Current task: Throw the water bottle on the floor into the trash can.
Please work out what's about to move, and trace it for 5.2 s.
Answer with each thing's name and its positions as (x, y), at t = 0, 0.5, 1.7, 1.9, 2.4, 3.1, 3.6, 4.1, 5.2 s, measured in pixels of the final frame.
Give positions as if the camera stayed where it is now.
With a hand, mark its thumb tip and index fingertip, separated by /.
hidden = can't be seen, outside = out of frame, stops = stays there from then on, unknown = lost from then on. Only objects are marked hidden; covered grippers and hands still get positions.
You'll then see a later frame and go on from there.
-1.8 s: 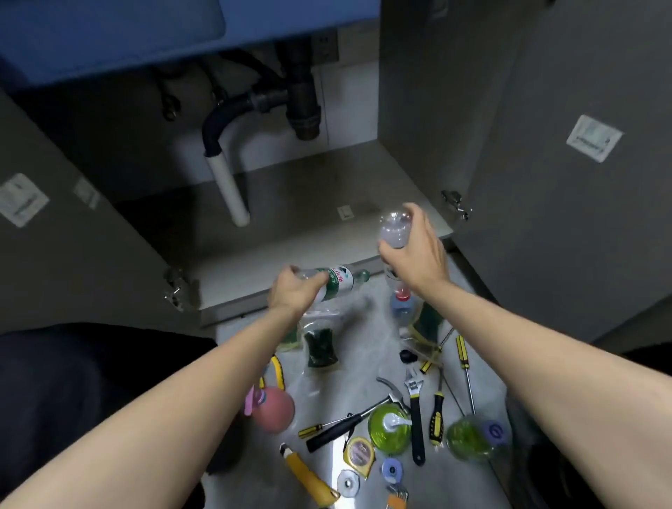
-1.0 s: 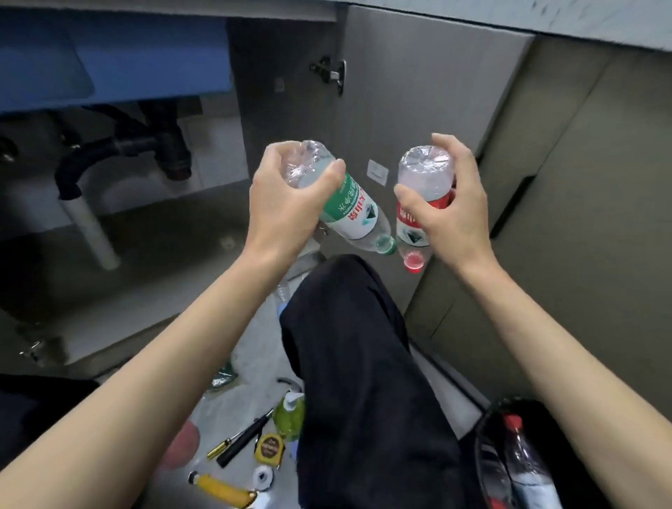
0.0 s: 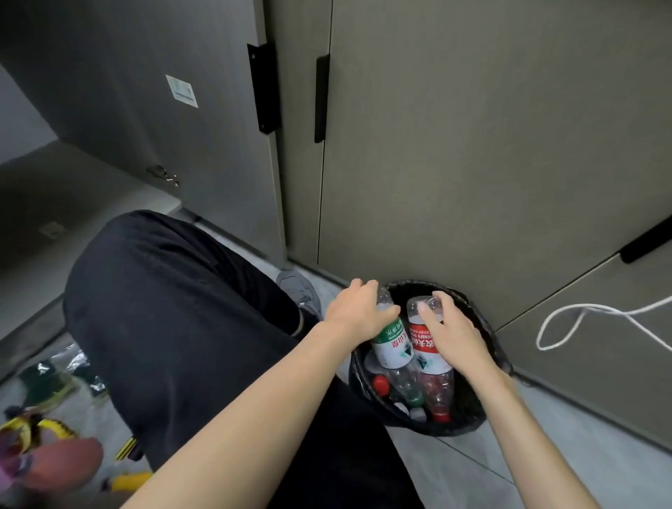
red-label water bottle: (432, 355) (449, 365) stops
blue-label water bottle: (150, 282) (150, 282) (150, 282) (147, 279) (127, 297) (109, 291) (135, 308) (117, 312) (67, 274)
pink spray bottle: (55, 465) (55, 465) (55, 465) (55, 465) (55, 465) (104, 391) (116, 385) stops
left hand: (399, 305)/(374, 291) (281, 194)/(270, 210) (106, 365)/(108, 367) (94, 387)/(99, 380) (22, 416)/outside (67, 386)/(73, 378) (98, 369)/(92, 369) (44, 448)/(32, 447) (1, 346)/outside
right hand: (421, 304)/(434, 293) (334, 215)/(330, 218) (171, 278)/(177, 267) (151, 294)/(170, 272) (142, 312)/(161, 288) (123, 294)/(140, 278) (140, 301)/(167, 286) (134, 305)/(158, 289) (87, 278)/(115, 266)

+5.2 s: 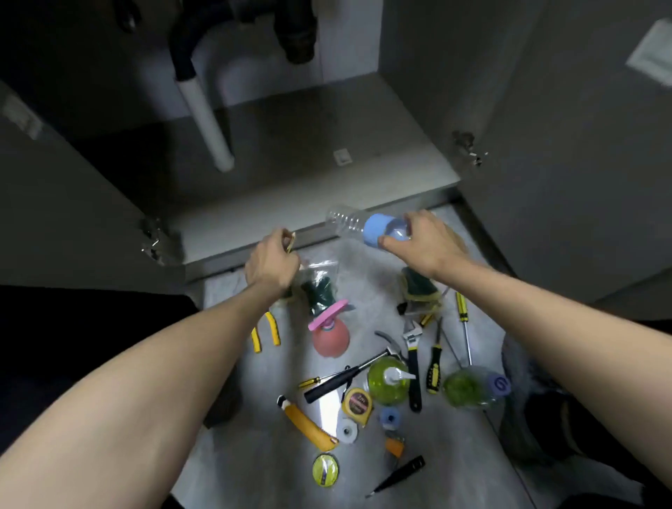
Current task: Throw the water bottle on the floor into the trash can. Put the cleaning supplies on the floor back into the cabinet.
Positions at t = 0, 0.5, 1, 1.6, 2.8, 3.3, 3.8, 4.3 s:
blue-label water bottle: (372, 228) (459, 112) outside outside outside hidden hidden hidden
red and yellow card packet: (290, 241) (392, 106) (560, 87) hidden outside outside hidden hidden
left hand: (289, 253)/(290, 241) (391, 131)/(396, 118) (517, 115)/(510, 79) outside outside (609, 137)/(541, 162) (275, 271)/(257, 271) (298, 292)/(292, 295)
right hand: (381, 238)/(401, 235) (489, 127)/(515, 98) outside outside outside (657, 171)/(631, 176) (340, 225)/(363, 229) (417, 279)/(424, 278)

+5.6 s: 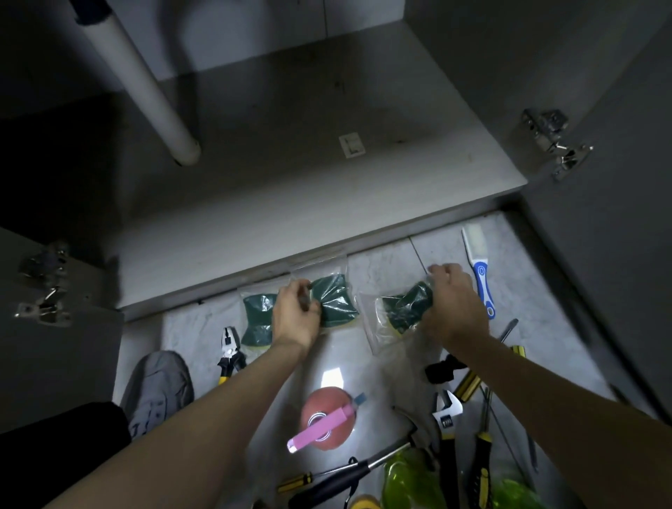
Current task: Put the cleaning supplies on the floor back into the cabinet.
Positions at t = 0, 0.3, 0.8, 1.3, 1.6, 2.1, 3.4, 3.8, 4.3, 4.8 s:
pink spray bottle: (328, 418) (328, 418) (328, 418) (328, 418) (328, 418) (328, 418) (361, 413) (416, 297) (394, 274) (391, 262)
bagged green and yellow sponge: (258, 318) (270, 306) (269, 313) (271, 310) (325, 280) (334, 282) (338, 306) stops
green sponge in zip bag: (333, 299) (320, 305) (320, 305) (320, 305) (320, 305) hidden hidden hidden hidden hidden
bagged green and yellow sponge: (405, 309) (402, 318) (373, 297) (318, 288) (337, 301) hidden hidden hidden hidden hidden
green pump soap bottle: (413, 483) (413, 483) (413, 483) (413, 483) (413, 483) (413, 483) (428, 505) (476, 325) (430, 259) (426, 252)
left hand: (313, 303)/(312, 286) (281, 312)/(273, 295) (281, 317)/(258, 300) (277, 317)/(269, 289) (330, 291)/(320, 259) (362, 296)/(322, 274) (360, 391)/(361, 387) (406, 282)/(398, 264) (412, 238)/(388, 240) (402, 221)/(381, 228)
right hand: (427, 306)/(432, 269) (412, 333)/(405, 293) (367, 309)/(381, 282) (321, 283)/(331, 295) (388, 282)/(385, 295) (412, 316)/(408, 333) outside (517, 323)/(511, 322) (458, 245)/(447, 250) (433, 225)/(435, 224)

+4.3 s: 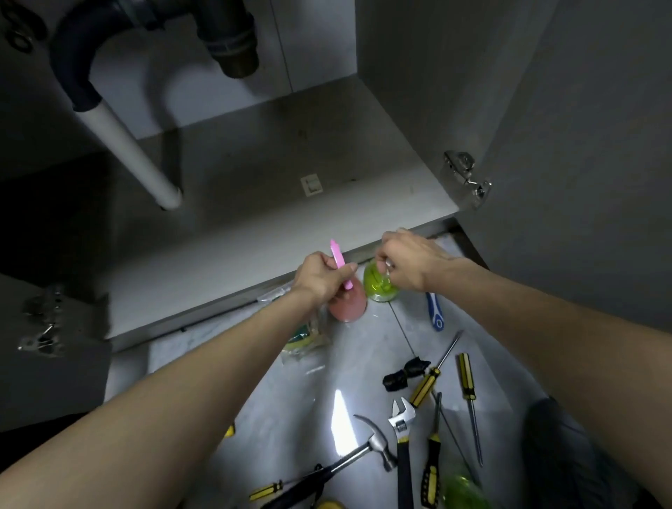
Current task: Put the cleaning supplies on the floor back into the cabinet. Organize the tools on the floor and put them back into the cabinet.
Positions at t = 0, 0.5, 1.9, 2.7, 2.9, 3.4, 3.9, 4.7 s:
pink spray bottle: (346, 295) (342, 285) (336, 284) stops
purple-capped bottle of green liquid: (465, 494) (465, 494) outside (422, 273) (425, 270) (422, 257) (415, 254) (415, 254)
blue and white brush: (435, 311) (435, 311) (435, 311) (435, 311) (435, 311) (450, 284) (447, 325) (359, 410)
left hand: (355, 264)/(336, 267) (346, 250)/(330, 256) (345, 370)/(344, 350) (389, 247)/(398, 227) (410, 235)/(413, 221) (437, 237)/(425, 225) (409, 261)/(412, 249) outside/(279, 484)
right hand: (394, 268)/(384, 272) (375, 252)/(379, 250) outside (423, 243)/(428, 250) (452, 285)/(452, 292) (439, 312)/(447, 323) (432, 352)/(446, 360) (388, 453)/(391, 450)

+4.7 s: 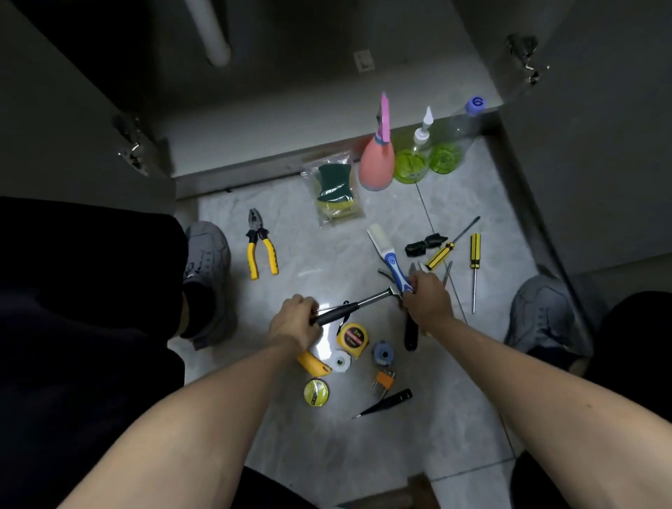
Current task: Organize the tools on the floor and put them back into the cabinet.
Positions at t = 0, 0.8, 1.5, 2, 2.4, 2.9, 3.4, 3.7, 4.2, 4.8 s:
black-handled claw hammer: (352, 306) (342, 303) (265, 323) (270, 334) (273, 337) (265, 310) (265, 277) (262, 275) (254, 270) (254, 275)
yellow-handled pliers: (259, 242) (259, 242) (259, 242) (259, 242) (256, 240) (319, 250) (311, 252) (302, 257) (296, 271) (277, 274)
yellow utility knife: (313, 364) (313, 364) (295, 334) (342, 318) (322, 293) stops
small yellow screwdriver: hidden hidden hidden (383, 333) (379, 319) (374, 303) stops
yellow tape measure: (353, 338) (353, 338) (358, 334) (389, 331) stops
left hand: (317, 323)/(316, 308) (336, 321)/(317, 327) (269, 348)/(268, 361) (275, 358)/(273, 371) (280, 364)/(275, 370) (268, 343)/(266, 347) (272, 305)/(266, 304) (268, 302)/(263, 304) (257, 303)/(253, 303) (258, 326)/(260, 320)
right hand: (407, 291)/(409, 291) (395, 292)/(394, 300) (303, 355)/(312, 328) (322, 282)/(331, 278) (275, 254)/(284, 246) (341, 267)/(347, 259) (301, 278)/(328, 255) (301, 282)/(318, 264) (291, 297)/(309, 277) (284, 291)/(295, 277)

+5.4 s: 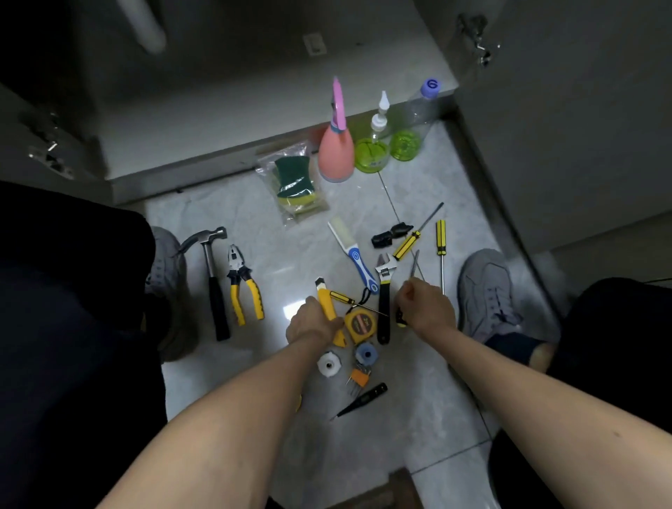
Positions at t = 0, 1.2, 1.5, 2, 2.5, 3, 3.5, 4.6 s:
blue and white brush: (353, 253) (353, 253) (353, 253) (353, 253) (337, 229) (346, 244) (395, 199) (214, 198)
yellow utility knife: (330, 312) (269, 267) (271, 268) (265, 270) (260, 255) stops
adjustable wrench: (384, 298) (392, 288) (330, 276) (296, 275) (293, 273) (294, 274) (293, 273) (284, 273)
left hand: (344, 316)/(321, 314) (287, 263)/(267, 272) (282, 274)/(264, 271) (280, 273)/(258, 272) (283, 274)/(272, 270) (302, 276)/(290, 269) (299, 278)/(290, 270) (240, 271)/(244, 278)
right hand: (405, 293)/(404, 302) (387, 279)/(397, 288) (328, 274)/(334, 279) (300, 273)/(304, 277) (331, 250)/(336, 251) (350, 271)/(360, 270) (411, 217)/(414, 209) (240, 187)/(237, 191)

